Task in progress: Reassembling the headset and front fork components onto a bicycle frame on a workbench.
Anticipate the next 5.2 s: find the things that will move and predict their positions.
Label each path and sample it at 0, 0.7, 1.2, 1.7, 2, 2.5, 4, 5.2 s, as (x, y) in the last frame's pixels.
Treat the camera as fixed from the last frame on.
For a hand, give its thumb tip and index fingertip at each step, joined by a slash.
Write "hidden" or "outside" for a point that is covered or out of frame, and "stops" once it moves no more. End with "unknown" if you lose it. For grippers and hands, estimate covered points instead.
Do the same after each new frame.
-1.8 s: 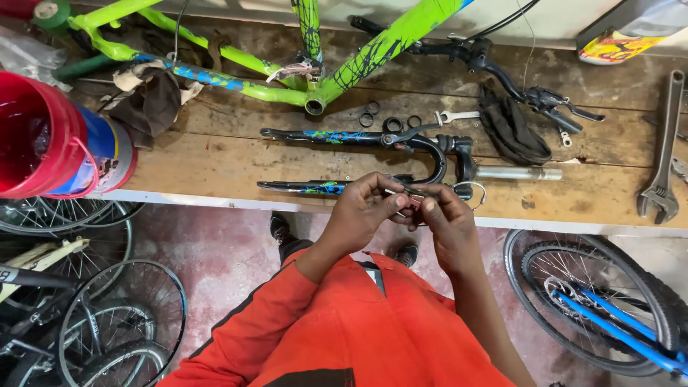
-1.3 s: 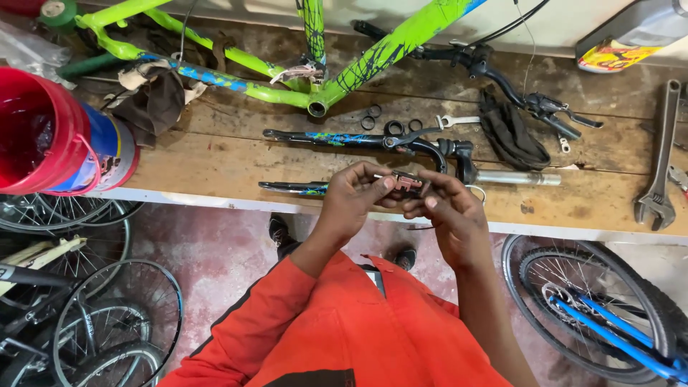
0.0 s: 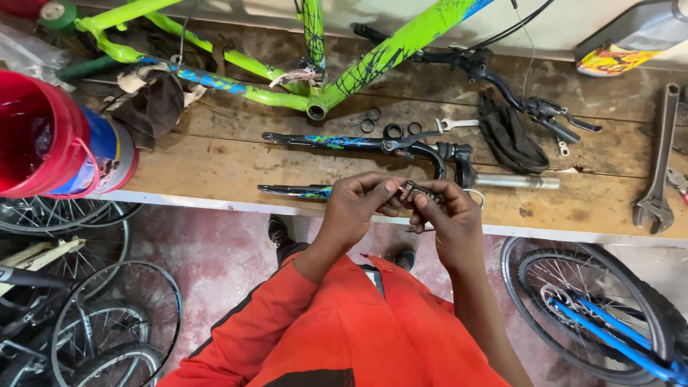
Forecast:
folding bike multi-tool: (420, 192) (417, 196) (425, 193) (413, 161) (403, 170) (403, 173) stops
left hand: (393, 182)/(399, 179) (396, 185)/(400, 180) (397, 187)/(401, 182) (394, 184)/(398, 176) (384, 187)/(388, 185) (383, 189)/(386, 188) (386, 190)/(388, 183) (387, 196)/(387, 177)
right hand: (421, 196)/(419, 185) (439, 189)/(423, 181) (411, 202)/(424, 176) (398, 163)/(410, 164) (389, 172)/(398, 171) (389, 175)/(397, 170) (393, 173)/(398, 172) (402, 169)/(406, 169)

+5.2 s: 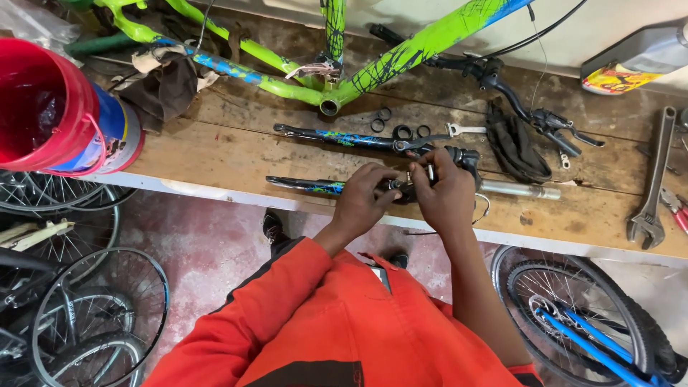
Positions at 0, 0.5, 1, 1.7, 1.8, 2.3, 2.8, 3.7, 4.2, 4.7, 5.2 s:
folding bike multi-tool: (420, 174) (417, 178) (411, 177) (420, 174) (420, 173) (409, 174) (404, 179) (399, 180) (404, 180) (403, 177) (408, 181)
left hand: (398, 193)/(399, 174) (397, 185)/(396, 179) (395, 182)/(392, 186) (397, 187)/(396, 171) (396, 186)/(396, 169) (395, 182)/(390, 187) (396, 188)/(392, 184) (397, 189)/(390, 185) (397, 188)/(395, 182) (411, 192)/(411, 186) (400, 195)/(412, 177)
right hand: (416, 166)/(420, 167) (400, 172)/(405, 170) (400, 170)/(407, 169) (415, 167)/(421, 166) (415, 167)/(420, 166) (388, 168)/(401, 165) (396, 189)/(398, 172) (399, 186)/(402, 174) (399, 191)/(404, 176) (407, 173)/(422, 189) (408, 185)/(412, 178)

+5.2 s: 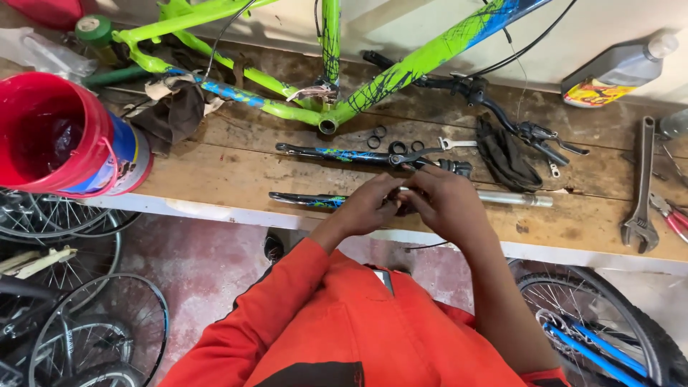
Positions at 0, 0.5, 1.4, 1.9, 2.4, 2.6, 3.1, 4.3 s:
left hand: (397, 205)/(408, 188) (416, 204)/(410, 191) (407, 207)/(412, 191) (401, 204)/(402, 185) (390, 198)/(404, 173) (402, 204)/(408, 169) (408, 205)/(413, 167) (409, 202)/(416, 172)
right hand: (405, 194)/(408, 188) (391, 202)/(393, 172) (394, 187)/(414, 199) (398, 201)/(399, 179) (397, 203)/(404, 180) (397, 201)/(405, 177) (397, 187)/(405, 183) (423, 187)/(425, 171)

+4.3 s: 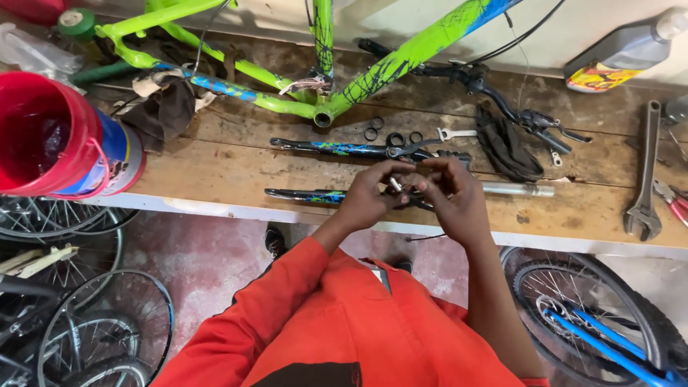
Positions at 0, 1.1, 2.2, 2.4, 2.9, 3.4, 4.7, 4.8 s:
left hand: (409, 197)/(415, 165) (410, 195)/(409, 177) (403, 185)/(409, 179) (402, 190)/(408, 180) (411, 207)/(415, 172) (428, 185)/(398, 182) (395, 199)/(406, 181) (393, 200)/(405, 184)
right hand: (422, 181)/(424, 164) (411, 195)/(407, 186) (412, 187)/(413, 156) (400, 177)/(392, 165) (397, 176)/(391, 163) (415, 213)/(430, 194) (386, 191)/(401, 173) (390, 204)/(394, 182)

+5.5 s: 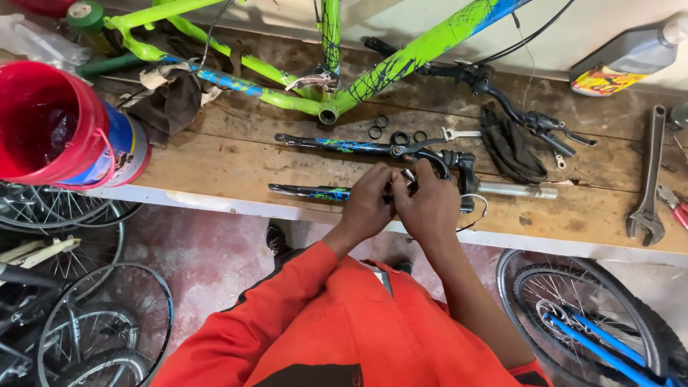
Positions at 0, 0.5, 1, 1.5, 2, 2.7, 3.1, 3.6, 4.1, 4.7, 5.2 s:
folding bike multi-tool: (407, 177) (403, 179) (400, 182) (398, 184) (394, 189) (393, 189) (393, 187) (397, 185) (398, 183) (398, 184) (404, 178)
right hand: (397, 176)/(412, 178) (423, 182)/(414, 181) (413, 190)/(413, 183) (413, 180)/(411, 176) (408, 184)/(406, 180) (412, 188)/(410, 191) (403, 197)/(404, 198) (394, 206)/(397, 203) (395, 207)/(393, 203) (406, 197)/(410, 186) (408, 194)/(410, 188)

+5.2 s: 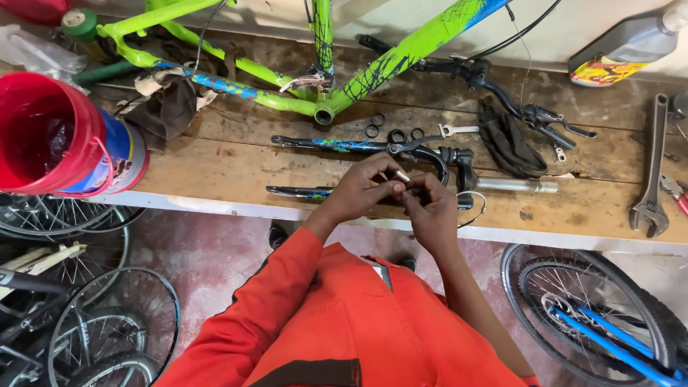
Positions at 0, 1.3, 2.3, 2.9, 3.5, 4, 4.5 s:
left hand: (403, 185)/(404, 177) (420, 173)/(411, 182) (410, 179)/(410, 160) (414, 187)/(417, 182) (423, 169)/(430, 173) (418, 155)/(418, 180) (417, 172)/(424, 175)
right hand: (404, 192)/(406, 186) (424, 174)/(433, 167) (411, 197)/(419, 180) (413, 193)/(422, 179) stops

